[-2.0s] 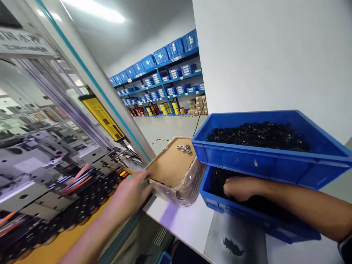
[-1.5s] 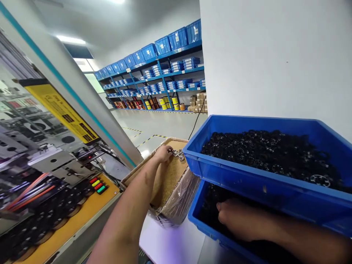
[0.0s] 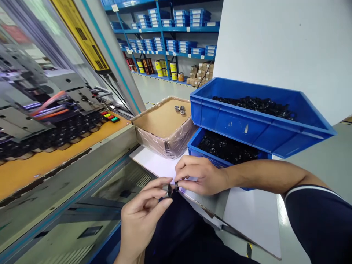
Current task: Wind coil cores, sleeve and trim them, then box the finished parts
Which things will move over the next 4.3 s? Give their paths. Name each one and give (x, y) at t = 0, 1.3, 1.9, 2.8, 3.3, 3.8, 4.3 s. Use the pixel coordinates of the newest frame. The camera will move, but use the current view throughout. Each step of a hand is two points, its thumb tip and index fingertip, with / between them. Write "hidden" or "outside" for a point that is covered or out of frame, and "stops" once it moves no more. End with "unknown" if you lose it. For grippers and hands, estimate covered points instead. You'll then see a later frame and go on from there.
silver metal coil core: (167, 191) (167, 193) (167, 197) (171, 191) (172, 191) (147, 193) (151, 194)
black plastic end cap: (174, 188) (171, 194) (170, 198) (170, 191) (162, 196) (134, 199) (139, 200)
left hand: (172, 198)/(165, 193) (176, 198)/(168, 182) (175, 202)/(166, 185) (178, 195)/(169, 185) (172, 201)/(166, 197) (138, 204)/(137, 202) (154, 198)/(147, 190)
right hand: (177, 183)/(175, 183) (176, 195)/(170, 190) (174, 198)/(168, 191) (172, 202)/(164, 189) (175, 199)/(157, 204) unknown

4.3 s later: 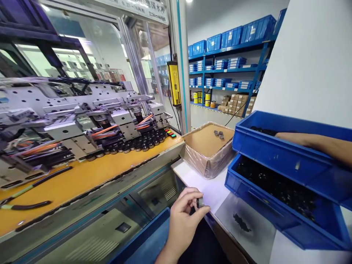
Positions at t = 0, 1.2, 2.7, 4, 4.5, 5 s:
silver metal coil core: (200, 202) (219, 205) (223, 210) (220, 207) (147, 164) hidden
black plastic end cap: hidden (226, 203) (223, 207) (219, 203) (148, 162) hidden
left hand: (209, 206)/(204, 196) (228, 209)/(218, 194) (225, 214)/(219, 202) (218, 207)/(215, 198) (156, 168)/(152, 169) (139, 153)/(135, 152)
right hand: (270, 143)/(272, 152) (229, 211)/(228, 204) (232, 212)/(222, 204) (226, 210)/(221, 201) (238, 173)/(235, 169) unknown

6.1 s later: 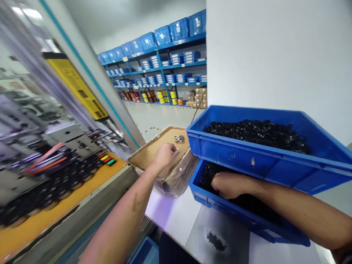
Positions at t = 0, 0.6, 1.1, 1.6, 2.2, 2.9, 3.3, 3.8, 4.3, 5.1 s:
silver metal coil core: (176, 150) outside outside outside outside outside outside outside outside outside
left hand: (181, 150)/(178, 149) outside outside outside outside outside outside outside outside outside
right hand: (222, 192)/(219, 194) (179, 211)/(180, 208) outside outside outside outside outside outside outside (218, 137)/(221, 135)

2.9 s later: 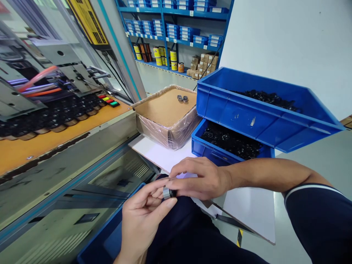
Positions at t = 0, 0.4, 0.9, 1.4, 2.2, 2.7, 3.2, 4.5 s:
silver metal coil core: (167, 194) (167, 193) (167, 194) (174, 191) (140, 197) (142, 192) (165, 188) (176, 192)
black plastic end cap: (173, 193) (172, 193) (172, 194) (173, 187) (142, 194) (143, 191) hidden hidden
left hand: (177, 195)/(169, 180) (177, 196)/(168, 179) (178, 198)/(169, 181) (173, 192)/(173, 187) (156, 194)/(149, 185) (154, 193)/(149, 181) (176, 191)/(169, 175) (174, 194)/(174, 187)
right hand: (177, 194)/(171, 186) (176, 194)/(171, 185) (178, 196)/(170, 188) (176, 193)/(173, 188) (229, 93)/(232, 91) (236, 80)/(240, 94) (175, 192)/(179, 185) (184, 193)/(176, 186)

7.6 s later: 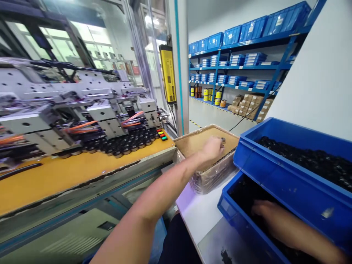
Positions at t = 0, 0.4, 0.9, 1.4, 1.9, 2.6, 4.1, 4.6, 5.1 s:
silver metal coil core: (222, 144) (150, 234) outside outside outside outside outside outside outside
black plastic end cap: hidden (245, 192) outside outside outside outside outside outside outside
left hand: (227, 148)/(225, 146) (153, 243)/(156, 226) outside outside outside outside outside outside outside
right hand: (270, 218)/(248, 215) (248, 199)/(242, 195) outside outside outside outside (268, 171)/(266, 152) unknown

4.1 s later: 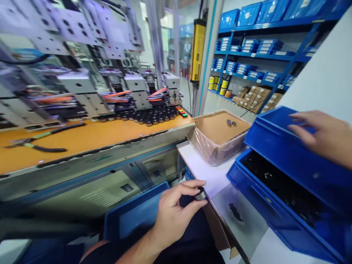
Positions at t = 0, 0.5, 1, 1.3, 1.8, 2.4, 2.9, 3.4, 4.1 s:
silver metal coil core: (201, 195) (198, 192) (191, 193) (208, 195) (220, 201) (218, 204) (222, 205) (220, 205) (225, 204)
black plastic end cap: (200, 192) (194, 192) (187, 193) hidden hidden hidden hidden hidden hidden
black plastic end cap: hidden hidden (309, 123) (226, 193) (225, 201) (224, 206) (224, 202) (220, 201) (225, 200)
left hand: (206, 201)/(200, 199) (208, 203)/(203, 186) (199, 205)/(196, 186) (217, 207)/(215, 187) (225, 212)/(226, 192) (226, 220)/(224, 197) (231, 215)/(224, 195) (229, 212)/(221, 197) (223, 206)/(226, 198)

